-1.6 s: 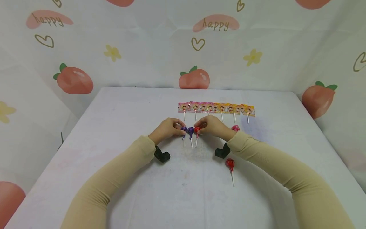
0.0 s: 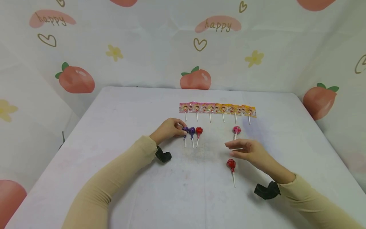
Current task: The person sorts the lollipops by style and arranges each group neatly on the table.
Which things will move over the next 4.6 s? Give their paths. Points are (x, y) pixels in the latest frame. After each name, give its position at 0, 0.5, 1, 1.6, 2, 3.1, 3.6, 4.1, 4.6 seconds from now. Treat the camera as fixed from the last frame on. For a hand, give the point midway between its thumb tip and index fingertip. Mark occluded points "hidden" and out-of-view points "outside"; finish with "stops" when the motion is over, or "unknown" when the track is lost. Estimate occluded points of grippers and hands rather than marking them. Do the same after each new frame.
red round lollipop: (232, 165) (232, 165) (229, 142) (212, 126) (207, 133) stops
right hand: (227, 150) (228, 164) (226, 142) (210, 124) (204, 129) (203, 131) (207, 127) (234, 109) (239, 122)

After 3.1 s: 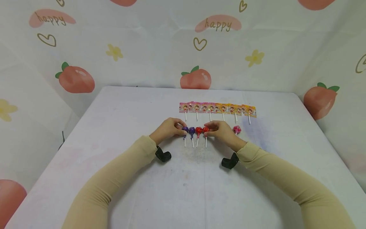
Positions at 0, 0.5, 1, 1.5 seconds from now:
right hand: (203, 130) (206, 126) (234, 109) (239, 122)

